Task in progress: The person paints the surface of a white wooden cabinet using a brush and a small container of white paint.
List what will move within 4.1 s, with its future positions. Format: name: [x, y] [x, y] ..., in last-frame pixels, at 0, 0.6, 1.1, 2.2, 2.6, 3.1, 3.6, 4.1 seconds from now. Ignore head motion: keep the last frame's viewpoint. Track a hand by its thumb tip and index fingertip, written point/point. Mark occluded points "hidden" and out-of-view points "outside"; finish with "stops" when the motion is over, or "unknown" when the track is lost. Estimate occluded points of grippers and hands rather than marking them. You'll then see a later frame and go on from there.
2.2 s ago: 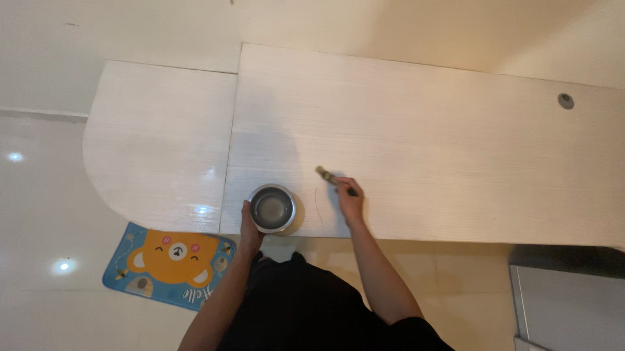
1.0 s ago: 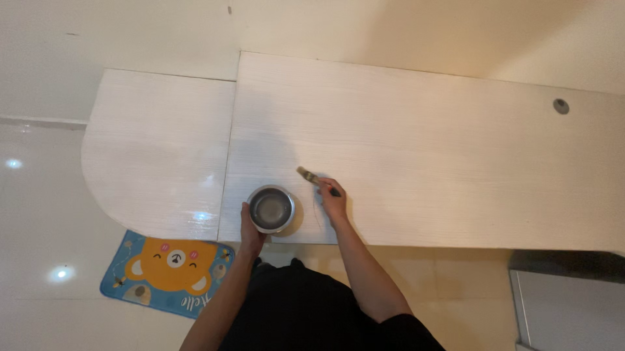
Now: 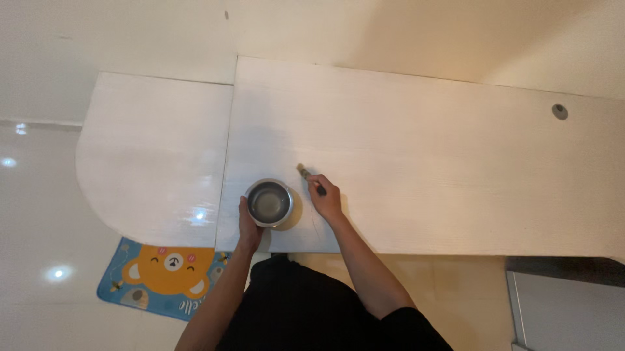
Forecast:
small paintbrush with dark handle: [311, 178] [384, 180] [321, 181] [341, 178] [310, 179] [385, 178] [309, 173] [346, 170]
round metal paint container: [269, 203] [263, 190] [268, 189] [271, 191] [269, 192] stops
left hand: [241, 199]/[261, 192] [235, 185]/[258, 179] [241, 182]/[262, 179] [245, 183]/[267, 181] [243, 184]/[264, 181] [239, 184]/[262, 183] stops
right hand: [310, 184]/[311, 181] [384, 185]/[383, 182] [320, 189]/[321, 181] [337, 185]/[340, 179] [312, 181]/[310, 180] [383, 184]/[384, 182] [306, 182]/[307, 177] [350, 173]/[347, 172]

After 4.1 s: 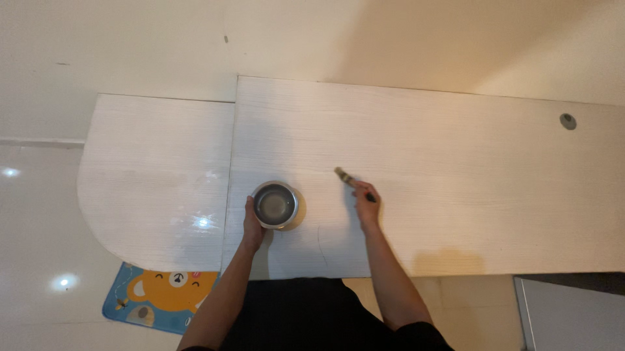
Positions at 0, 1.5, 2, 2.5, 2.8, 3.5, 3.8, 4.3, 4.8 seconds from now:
small paintbrush with dark handle: [354, 183] [379, 183] [344, 185] [328, 189] [383, 188] [310, 192] [332, 194] [388, 193] [313, 195]
right hand: [359, 186]/[356, 184] [378, 186]/[377, 183] [341, 192]/[343, 187] [325, 198]/[326, 191] [378, 193]/[380, 187] [308, 203]/[309, 194] [328, 204]/[329, 196] [383, 200]/[385, 194] [313, 206]/[314, 196]

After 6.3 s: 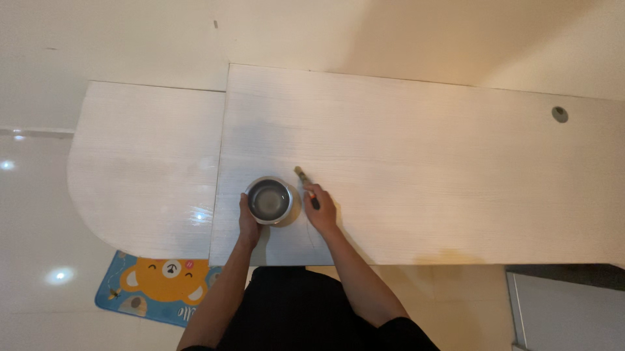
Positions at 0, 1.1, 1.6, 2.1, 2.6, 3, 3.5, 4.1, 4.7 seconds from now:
small paintbrush with dark handle: [308, 186] [312, 191] [345, 189] [374, 189] [302, 202] [353, 198] [354, 196] [324, 197] [361, 194]
right hand: [305, 195]/[305, 188] [311, 200]/[312, 193] [344, 197]/[344, 192] [369, 195]/[371, 189] [300, 214]/[301, 204] [351, 205]/[352, 200] [348, 202]/[351, 198] [324, 203]/[323, 201] [355, 198]/[359, 193]

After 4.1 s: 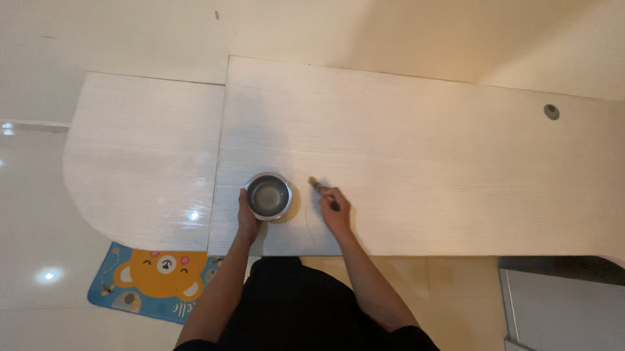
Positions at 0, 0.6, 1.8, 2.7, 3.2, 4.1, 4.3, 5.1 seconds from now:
small paintbrush with dark handle: [324, 192] [361, 189] [379, 178] [332, 170] [366, 165] [360, 159] [382, 159] [309, 156]
right hand: [324, 198]/[323, 196] [355, 193]/[359, 188] [376, 181]/[377, 177] [333, 175]/[330, 170] [362, 167]/[363, 163] [359, 164]/[359, 160] [380, 162]/[380, 158] [308, 161]/[306, 157]

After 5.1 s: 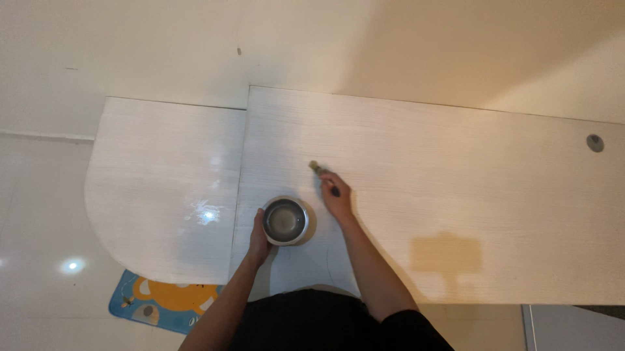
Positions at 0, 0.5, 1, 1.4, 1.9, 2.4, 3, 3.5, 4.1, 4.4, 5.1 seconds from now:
small paintbrush with dark handle: [324, 176] [405, 180] [323, 179] [342, 179] [393, 174] [308, 172] [400, 169] [327, 168] [374, 168] [392, 170] [329, 165]
round metal paint container: [285, 220] [283, 211] [288, 205] stops
left hand: [259, 210]/[279, 207] [257, 202]/[279, 198] [261, 196]/[282, 191] [260, 198]/[282, 196] stops
right hand: [323, 182]/[321, 178] [401, 185]/[402, 180] [322, 186]/[320, 179] [343, 183]/[341, 178] [389, 179]/[389, 173] [307, 176]/[304, 170] [398, 171]/[398, 166] [325, 174]/[323, 168] [374, 169]/[373, 167] [387, 174]/[387, 168] [329, 166]/[326, 163]

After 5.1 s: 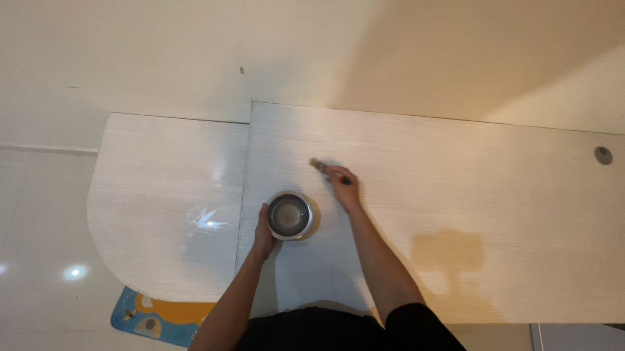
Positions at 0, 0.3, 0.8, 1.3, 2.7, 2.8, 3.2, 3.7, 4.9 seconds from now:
small paintbrush with dark handle: [330, 172] [393, 169] [340, 172] [347, 172] [392, 166] [408, 163] [360, 161] [340, 156] [331, 155]
right hand: [331, 173]/[328, 169] [392, 173]/[390, 168] [338, 178]/[336, 172] [348, 173]/[345, 168] [391, 167]/[390, 164] [405, 167]/[406, 161] [357, 167]/[356, 159] [339, 159]/[337, 155] [330, 157]/[327, 152]

